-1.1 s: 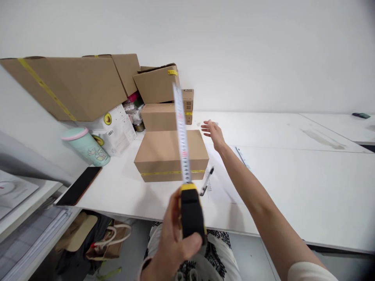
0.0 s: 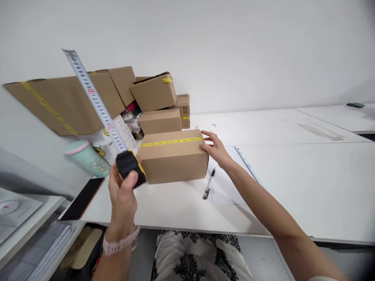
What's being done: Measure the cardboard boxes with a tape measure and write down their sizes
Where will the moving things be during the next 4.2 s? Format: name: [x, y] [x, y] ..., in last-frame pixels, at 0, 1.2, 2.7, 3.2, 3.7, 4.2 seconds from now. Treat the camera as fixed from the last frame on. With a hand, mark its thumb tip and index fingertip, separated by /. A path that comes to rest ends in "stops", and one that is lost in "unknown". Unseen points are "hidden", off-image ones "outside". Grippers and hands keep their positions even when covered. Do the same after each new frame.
yellow and black tape measure: [130, 168] [229, 226] [225, 230] [190, 227] [196, 234] [173, 150]
left hand: [134, 165]/[128, 154] [234, 223]/[232, 215] [233, 234]/[222, 206] [189, 238]/[190, 195] [191, 257]/[197, 199] [184, 165]/[171, 133]
right hand: [201, 144]/[201, 133] [191, 128]/[193, 134] [193, 127]/[194, 133] [260, 98]/[261, 96] [279, 116]/[267, 130] [223, 164]/[218, 164]

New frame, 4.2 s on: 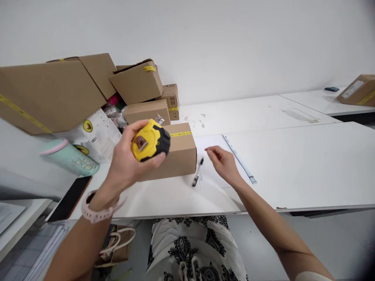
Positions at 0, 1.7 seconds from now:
yellow and black tape measure: [151, 142] [157, 130]
black and clear pen: [198, 172] [222, 160]
left hand: [164, 156]/[150, 125] [189, 225]/[211, 208]
right hand: [207, 153]/[203, 153] [207, 155]/[210, 160]

